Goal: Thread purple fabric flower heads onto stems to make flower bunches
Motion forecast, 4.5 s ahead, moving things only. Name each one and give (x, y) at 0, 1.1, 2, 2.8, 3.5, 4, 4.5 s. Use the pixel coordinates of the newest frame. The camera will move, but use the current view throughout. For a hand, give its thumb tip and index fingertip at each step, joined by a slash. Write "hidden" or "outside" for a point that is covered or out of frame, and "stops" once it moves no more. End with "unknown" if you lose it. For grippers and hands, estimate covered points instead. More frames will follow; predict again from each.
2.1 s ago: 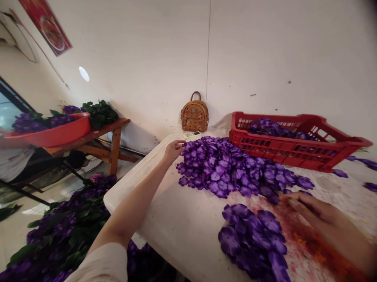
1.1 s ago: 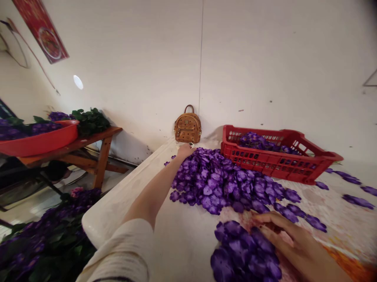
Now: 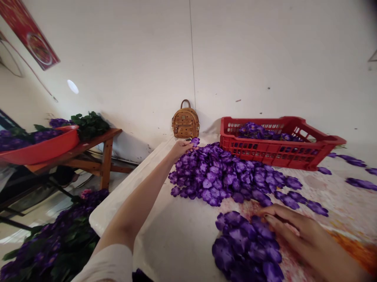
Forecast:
left hand: (197, 143)/(196, 149) (181, 155)/(178, 145) (184, 149)/(185, 144) (194, 161)/(197, 160) (217, 170)/(219, 170) (191, 177)/(190, 169) (187, 183)/(189, 186)
right hand: (264, 217)/(256, 217) (267, 216)/(257, 216) (268, 216)/(257, 216) (269, 217)/(259, 218) (220, 172)/(223, 180) (290, 211)/(308, 228) (310, 221)/(325, 236)

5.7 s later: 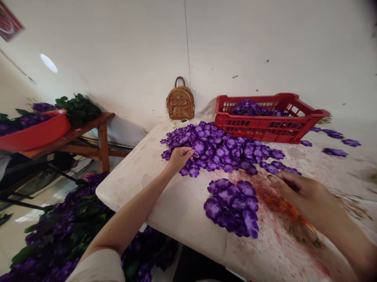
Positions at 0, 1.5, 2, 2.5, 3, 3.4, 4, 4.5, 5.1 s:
purple fabric flower head: hidden (209, 177) (226, 178) (238, 214) (256, 247) (246, 241) (179, 193) (160, 187) (160, 187)
left hand: (195, 151)/(193, 159) (215, 182)/(217, 175) (224, 179)/(218, 181) (235, 200)/(222, 213) (248, 233)/(249, 225) (247, 240)/(243, 230) (181, 189)/(180, 194) (186, 192)/(187, 182) (236, 209)/(227, 217)
right hand: (271, 180)/(276, 189) (265, 184)/(259, 183) (262, 190)/(261, 196) (243, 209)/(253, 225) (251, 235)/(260, 248) (251, 243)/(253, 249) (272, 247)/(281, 271) (230, 199)/(224, 200) (241, 213)/(246, 222)

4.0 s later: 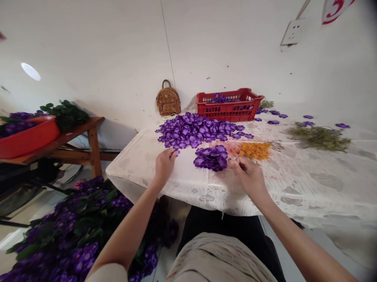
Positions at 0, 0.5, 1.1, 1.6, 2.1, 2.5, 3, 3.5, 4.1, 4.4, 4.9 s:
purple fabric flower head: (176, 152) (161, 154) stops
purple fabric flower head: hidden hidden (211, 151) (213, 153) (209, 159) (204, 162) (202, 164) (203, 161) (209, 165) stops
left hand: (177, 151)/(177, 156) (180, 153)/(180, 148) (209, 145)/(206, 154) (226, 190)/(238, 181) (201, 171)/(197, 189) (204, 158)/(206, 162) (199, 157)/(199, 176) (202, 159)/(203, 172) (207, 164)/(210, 163) (207, 161)/(204, 174) (205, 160)/(206, 178)
right hand: (230, 160)/(235, 171) (209, 151)/(206, 153) (213, 148)/(216, 153) (216, 151)/(222, 157) (211, 155)/(216, 161) (207, 161)/(209, 167) (205, 163)/(210, 170) (209, 159)/(209, 169) (211, 159)/(216, 171) (209, 163)/(211, 165) (211, 164)/(216, 173)

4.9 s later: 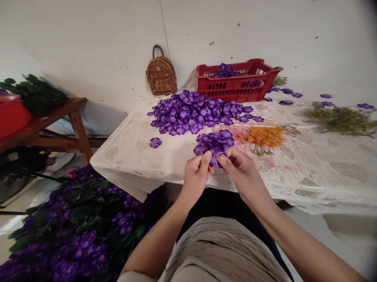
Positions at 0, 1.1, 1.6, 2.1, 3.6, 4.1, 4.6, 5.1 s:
purple fabric flower head: (215, 159) (212, 156) (214, 155) (210, 151) (216, 160) (216, 161) (217, 162) (219, 162)
left hand: (211, 151)/(212, 172) (210, 151)/(208, 164) (217, 164)/(216, 152) (211, 153)/(201, 149) (215, 156)/(215, 158) stops
right hand: (218, 156)/(224, 166) (219, 152)/(222, 163) (217, 147)/(221, 159) (216, 148)/(219, 161) (218, 154)/(218, 158) stops

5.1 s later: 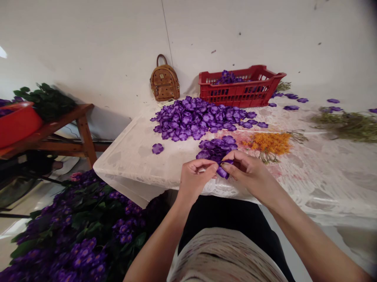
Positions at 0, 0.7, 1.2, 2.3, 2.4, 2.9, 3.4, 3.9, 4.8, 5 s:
purple fabric flower head: (222, 171) (222, 171) (222, 171) (215, 166) (214, 166) (180, 148) (165, 153) stops
purple fabric flower head: hidden hidden hidden (224, 178) (220, 181) (220, 181) (223, 183) (161, 148) stops
left hand: (220, 164)/(218, 165) (219, 166)/(217, 167) (221, 166)/(218, 166) (214, 162)/(215, 164) (214, 162)/(215, 163) (173, 150)/(176, 149) (223, 196)/(222, 179) (169, 147)/(168, 145) (206, 146)/(205, 152) (209, 144)/(205, 159)
right hand: (222, 164)/(222, 168) (222, 165)/(222, 168) (221, 165)/(222, 168) (224, 164)/(221, 166) (219, 163)/(218, 163) (219, 168)/(214, 170) (225, 164)/(217, 166) (222, 165)/(218, 164) (211, 147)/(213, 150) (215, 148)/(217, 153)

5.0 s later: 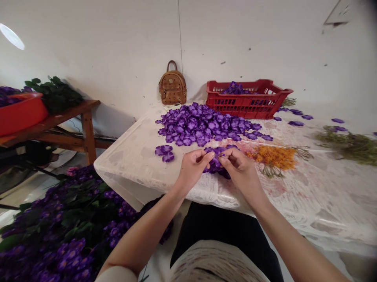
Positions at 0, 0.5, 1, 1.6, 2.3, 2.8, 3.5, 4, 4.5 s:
purple fabric flower head: (216, 156) (223, 158) (173, 153) (175, 154) hidden hidden hidden hidden hidden
purple fabric flower head: hidden hidden (206, 167) (212, 158) (182, 143) (180, 149) hidden hidden hidden
purple fabric flower head: hidden hidden hidden hidden hidden hidden (222, 170) (235, 150) (208, 153)
left hand: (214, 153)/(209, 167) (222, 158)/(219, 163) (175, 150)/(174, 144) (208, 157)/(207, 163) (186, 147)/(186, 140) (225, 154)/(223, 157) (201, 158)/(204, 153) (231, 153)/(229, 157) (206, 146)/(197, 156)
right hand: (220, 157)/(222, 162) (225, 161)/(225, 160) (210, 170)/(207, 168) (219, 162)/(219, 159) (228, 155)/(224, 150) (232, 153)/(227, 152) (226, 167)/(222, 169) (237, 157)/(236, 156) (222, 170)/(223, 166)

